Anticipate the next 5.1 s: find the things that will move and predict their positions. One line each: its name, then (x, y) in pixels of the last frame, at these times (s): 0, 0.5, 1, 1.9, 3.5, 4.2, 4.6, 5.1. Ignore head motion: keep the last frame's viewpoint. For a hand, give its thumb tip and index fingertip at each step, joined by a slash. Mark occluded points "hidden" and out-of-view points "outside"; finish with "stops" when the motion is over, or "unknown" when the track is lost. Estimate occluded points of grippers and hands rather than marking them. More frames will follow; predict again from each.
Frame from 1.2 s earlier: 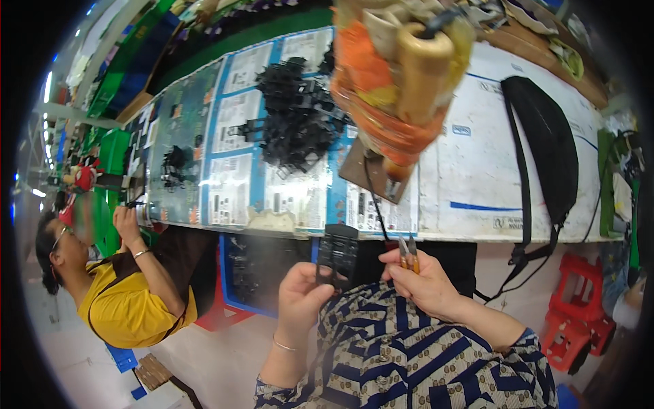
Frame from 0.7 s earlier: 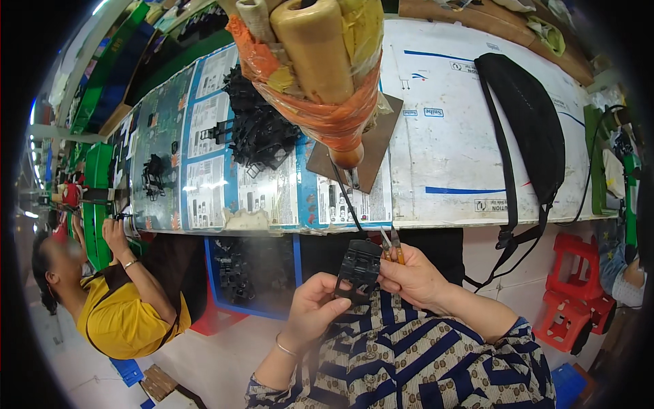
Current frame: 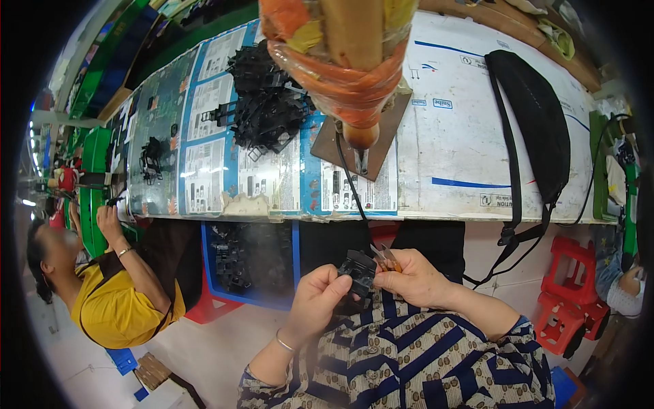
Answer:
black plastic molded part: (358, 275) (374, 293) (383, 306) (393, 304) stops
orange-handled snips: (388, 261) (399, 260) (392, 270) (398, 268) (416, 278) (411, 280) stops
left hand: (346, 278)/(337, 292) (358, 295)/(350, 305) (369, 306)/(356, 310) (377, 305)/(360, 308) (388, 298)/(382, 296) stops
right hand: (373, 278)/(377, 280) (383, 284)/(374, 279) (375, 290)/(374, 288) (385, 288)/(384, 286) (424, 288)/(428, 269) (422, 291)/(426, 274) stops

